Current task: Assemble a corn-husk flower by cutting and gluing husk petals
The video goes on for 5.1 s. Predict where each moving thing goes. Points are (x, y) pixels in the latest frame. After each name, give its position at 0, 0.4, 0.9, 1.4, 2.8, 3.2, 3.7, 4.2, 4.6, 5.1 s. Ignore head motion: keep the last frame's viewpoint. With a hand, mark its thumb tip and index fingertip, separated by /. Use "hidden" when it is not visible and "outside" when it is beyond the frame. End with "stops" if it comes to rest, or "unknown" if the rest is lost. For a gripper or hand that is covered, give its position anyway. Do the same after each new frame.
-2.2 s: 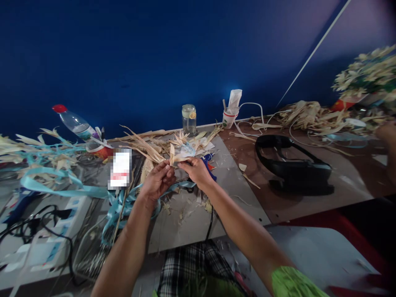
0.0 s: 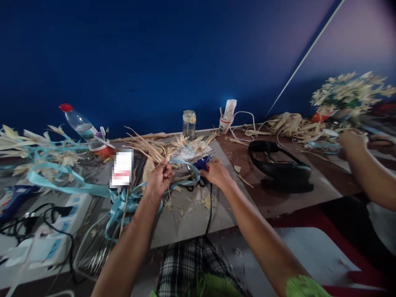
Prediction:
blue hot glue gun: (202, 164) (203, 163) (204, 163) (194, 166) (193, 167) (195, 166) (197, 166) stops
light blue ribbon strip: (193, 171) (192, 172) (184, 169) (178, 185) (182, 181) (183, 181) stops
right hand: (200, 170)/(207, 167) (203, 173)/(206, 170) (199, 171)/(195, 166) (187, 172)/(182, 172) (186, 173)/(186, 177) (187, 172)/(187, 177) (188, 170)/(187, 175) stops

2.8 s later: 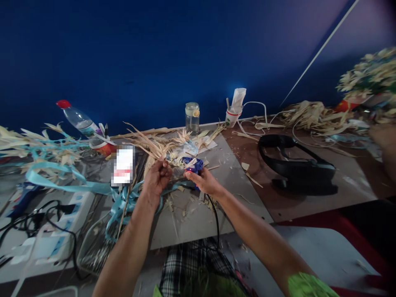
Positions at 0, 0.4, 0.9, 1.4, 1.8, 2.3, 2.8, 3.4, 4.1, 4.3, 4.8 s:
blue hot glue gun: (194, 167) (196, 166) (199, 166) (199, 165) (204, 163) (202, 164) (198, 166) (199, 166) (200, 166) stops
right hand: (187, 173)/(187, 177) (188, 172)/(188, 177) (190, 169)/(188, 174) (189, 171)/(190, 176) (194, 168)/(191, 172) (192, 169)/(190, 173) stops

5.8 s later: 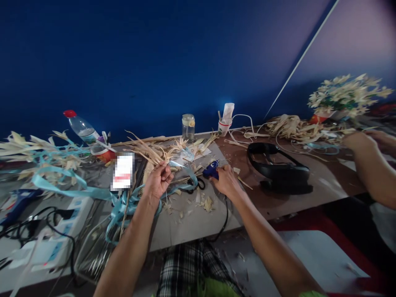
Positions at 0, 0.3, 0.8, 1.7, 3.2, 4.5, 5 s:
corn-husk flower on a thin stem: (166, 158) (171, 159) (174, 159) (178, 157) (180, 160) (174, 161) (178, 160)
light blue ribbon strip: (192, 178) (192, 179) (189, 181) (186, 189) (184, 191) (182, 188) (190, 188)
left hand: (168, 164)/(165, 164) (172, 167)/(170, 165) (174, 167)/(172, 168) (173, 169)/(175, 164) (176, 165)/(176, 164) (178, 166)/(175, 167) (177, 167)/(175, 167)
right hand: (213, 175)/(216, 169) (188, 167)/(185, 161) (181, 165)/(177, 163) (179, 166)/(178, 165) (180, 166)/(182, 168) (179, 170)/(179, 170) (184, 165)/(186, 165)

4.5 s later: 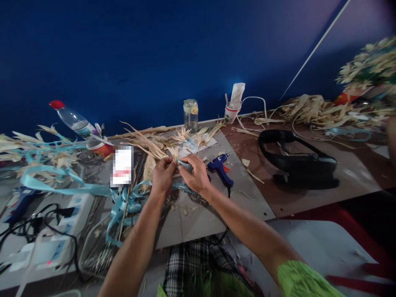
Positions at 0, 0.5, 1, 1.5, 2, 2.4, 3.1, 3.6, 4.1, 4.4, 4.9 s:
corn-husk flower on a thin stem: (174, 155) (178, 154) (176, 154) (187, 154) (180, 156) (176, 159) (178, 159) (174, 158) (171, 158) (172, 158) (176, 157)
light blue ribbon strip: (184, 185) (192, 186) (183, 189) (184, 182) (179, 181) (188, 187) (189, 189) (190, 188) (186, 188) (184, 186) (183, 187)
right hand: (180, 166)/(180, 165) (185, 160)/(188, 160) (178, 165)/(175, 165) (187, 158)/(186, 162) (182, 162)/(182, 165) (183, 164)/(182, 167) (182, 169)/(180, 170) (178, 169)/(180, 169) (179, 166)/(182, 169) (178, 166)/(180, 169) (180, 171)/(176, 170)

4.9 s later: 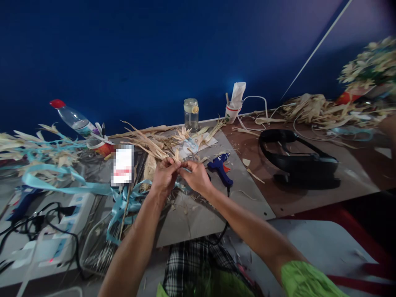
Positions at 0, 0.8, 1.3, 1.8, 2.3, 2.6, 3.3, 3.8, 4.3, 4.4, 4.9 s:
left hand: (182, 163)/(173, 164) (179, 166)/(179, 163) (177, 167)/(182, 163) (181, 166)/(181, 165) (178, 163)/(178, 162) (175, 163)/(177, 163) (175, 161)/(176, 161) (176, 161)/(173, 163) (178, 160)/(175, 162) stops
right hand: (180, 170)/(176, 170) (180, 168)/(182, 169) (181, 168)/(183, 168) (179, 172)/(179, 172) (179, 168)/(182, 171) (180, 169)/(183, 172) (178, 168)/(179, 172) (178, 169)/(178, 171) (180, 169)/(180, 171) (178, 168)/(180, 171) (182, 165)/(186, 168)

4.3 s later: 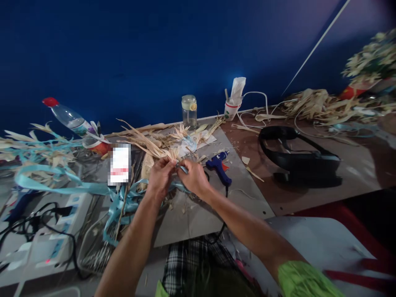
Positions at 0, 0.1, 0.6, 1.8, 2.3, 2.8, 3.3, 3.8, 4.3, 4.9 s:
light blue ribbon strip: (181, 186) (183, 189) (182, 182) (181, 188) (181, 183) (183, 190) (183, 182) (182, 176) stops
left hand: (175, 160)/(172, 162) (173, 160)/(172, 161) (174, 161)/(174, 163) (177, 167)/(178, 163) (174, 167)/(175, 162) (175, 170)/(177, 167) (179, 162)/(180, 165) (176, 162)/(177, 164) stops
right hand: (178, 168)/(178, 170) (176, 168)/(178, 171) (180, 164)/(183, 168) (177, 171)/(177, 172) (180, 163)/(188, 169) (177, 171)/(189, 173) (182, 165)/(180, 166) (181, 162)/(189, 167) stops

